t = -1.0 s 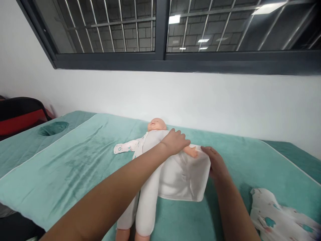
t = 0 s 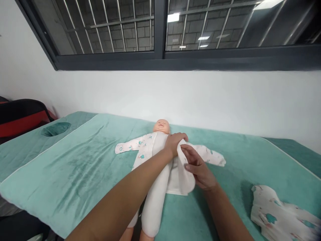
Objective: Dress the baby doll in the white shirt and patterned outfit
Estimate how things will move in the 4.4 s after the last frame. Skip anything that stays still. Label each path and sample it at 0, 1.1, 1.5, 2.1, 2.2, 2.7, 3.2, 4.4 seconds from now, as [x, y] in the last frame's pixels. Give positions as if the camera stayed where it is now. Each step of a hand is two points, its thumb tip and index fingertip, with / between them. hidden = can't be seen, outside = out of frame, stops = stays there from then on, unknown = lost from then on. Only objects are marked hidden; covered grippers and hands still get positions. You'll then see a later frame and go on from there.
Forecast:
baby doll: [157, 157] [154, 174] stops
white baby shirt: [163, 157] [148, 158] [147, 166] stops
patterned baby pants: [279, 216] [279, 216] [279, 216] [247, 217] [215, 199] [149, 197] [135, 210] [128, 221]
left hand: [185, 145]/[186, 142] [153, 163]/[157, 158] [130, 170]/[133, 170] [133, 173]/[135, 173] [141, 176]/[142, 173] [142, 175]/[148, 168] [125, 163]/[125, 153] unknown
right hand: [185, 166]/[183, 147] [172, 168]/[178, 178] [216, 224]/[214, 210] [261, 210]/[254, 206] [234, 196]/[224, 185] [154, 192]/[152, 185] [125, 179]/[134, 152] unknown

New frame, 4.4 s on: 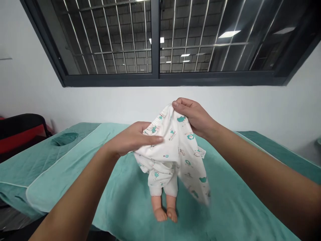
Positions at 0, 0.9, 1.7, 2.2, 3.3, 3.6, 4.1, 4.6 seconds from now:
baby doll: [163, 167] [163, 167] [163, 167] [163, 167] [163, 167] [163, 161] stops
patterned baby pants: [170, 147] [170, 166] [177, 169] [177, 163] [158, 206] [169, 223] [170, 213] [175, 205]
left hand: [163, 134]/[163, 133] [164, 134]/[167, 131] [171, 150]/[170, 148] [171, 150]/[173, 143] [166, 198]/[170, 195] [171, 215]/[176, 205] [173, 208]/[176, 197] [180, 191]/[179, 183]
right hand: [174, 103]/[177, 113] [167, 148]/[159, 144] [175, 136]/[169, 138] [177, 130]/[166, 135] [171, 212]/[159, 204] [179, 221]/[176, 219] [182, 201]/[181, 198] [183, 182]/[183, 184]

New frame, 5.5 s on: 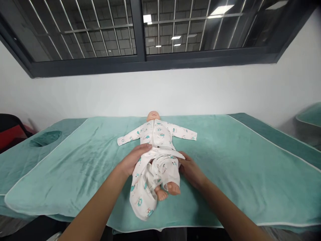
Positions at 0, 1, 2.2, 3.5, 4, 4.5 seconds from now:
patterned baby pants: [154, 176] [155, 175] [155, 171] [149, 204] [148, 203] [149, 197]
right hand: [175, 157]/[172, 156] [160, 150]/[164, 151] [151, 161]/[147, 158] [147, 185]/[151, 178] [145, 187]/[147, 183] [148, 182]/[148, 179]

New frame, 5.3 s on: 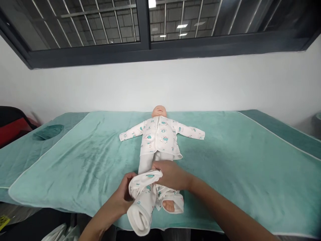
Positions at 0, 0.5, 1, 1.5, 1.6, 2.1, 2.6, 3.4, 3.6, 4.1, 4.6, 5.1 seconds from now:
patterned baby pants: [151, 196] [153, 195] [153, 184] [155, 176] [155, 176] [157, 180] [157, 180] [157, 180] [157, 181] [158, 175] [159, 167] [159, 165]
left hand: [144, 202]/[139, 178] [145, 190]/[138, 169] [134, 174]/[139, 160] [138, 155]/[140, 147] [141, 152]/[143, 146] [148, 140]/[149, 141] [128, 146]/[125, 143] [142, 161]/[143, 160] [142, 166]/[142, 163] [144, 146]/[141, 149] [146, 140]/[144, 139] [149, 133]/[146, 136]
right hand: [152, 182]/[156, 176] [154, 186]/[157, 178] [157, 164]/[158, 163] [167, 157]/[163, 152] [166, 158]/[161, 152] [162, 142]/[164, 142] [164, 143]/[165, 145] [171, 162]/[174, 164] [170, 168]/[172, 163] [171, 148]/[171, 148] [169, 132]/[171, 135] [171, 137]/[172, 138]

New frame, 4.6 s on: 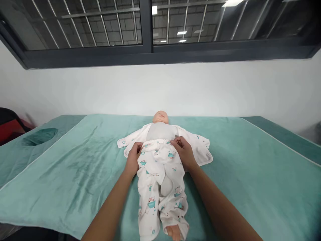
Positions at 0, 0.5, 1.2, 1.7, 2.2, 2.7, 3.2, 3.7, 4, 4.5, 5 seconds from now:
patterned baby pants: [160, 182] [161, 179] [161, 166] [162, 167] [161, 166] [165, 167] stops
left hand: [145, 150]/[144, 148] [150, 141]/[146, 145] [147, 136]/[144, 141] [145, 150]/[147, 146] [147, 144]/[145, 144] [147, 147]/[150, 141] [147, 147]/[150, 140] [147, 141]/[150, 139] [147, 143]/[147, 142] [149, 144]/[152, 142] [150, 145]/[153, 144]
right hand: [172, 141]/[174, 144] [173, 146]/[174, 147] [170, 133]/[175, 138] [176, 148]/[175, 147] [175, 142]/[179, 144] [173, 139]/[177, 139] [176, 141]/[178, 143] stops

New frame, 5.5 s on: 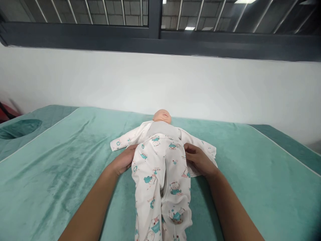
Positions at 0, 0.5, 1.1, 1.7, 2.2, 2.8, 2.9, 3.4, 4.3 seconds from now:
patterned baby pants: [162, 183] [160, 184] [161, 185] [161, 185] [163, 174] [163, 169] [162, 168] [161, 172] [163, 174]
left hand: [149, 152]/[152, 148] [147, 151]/[151, 147] [151, 149]/[147, 147] [144, 139]/[146, 139] [145, 130]/[145, 133] [151, 126]/[149, 131] [149, 124]/[147, 129] [144, 132]/[146, 132] [147, 148]/[151, 147]
right hand: [182, 154]/[183, 154] [180, 158]/[180, 156] [177, 153]/[183, 151] [181, 145]/[181, 148] [179, 130]/[180, 134] [170, 129]/[175, 131] [170, 126]/[175, 129] [178, 133]/[176, 132] [178, 142]/[176, 140]

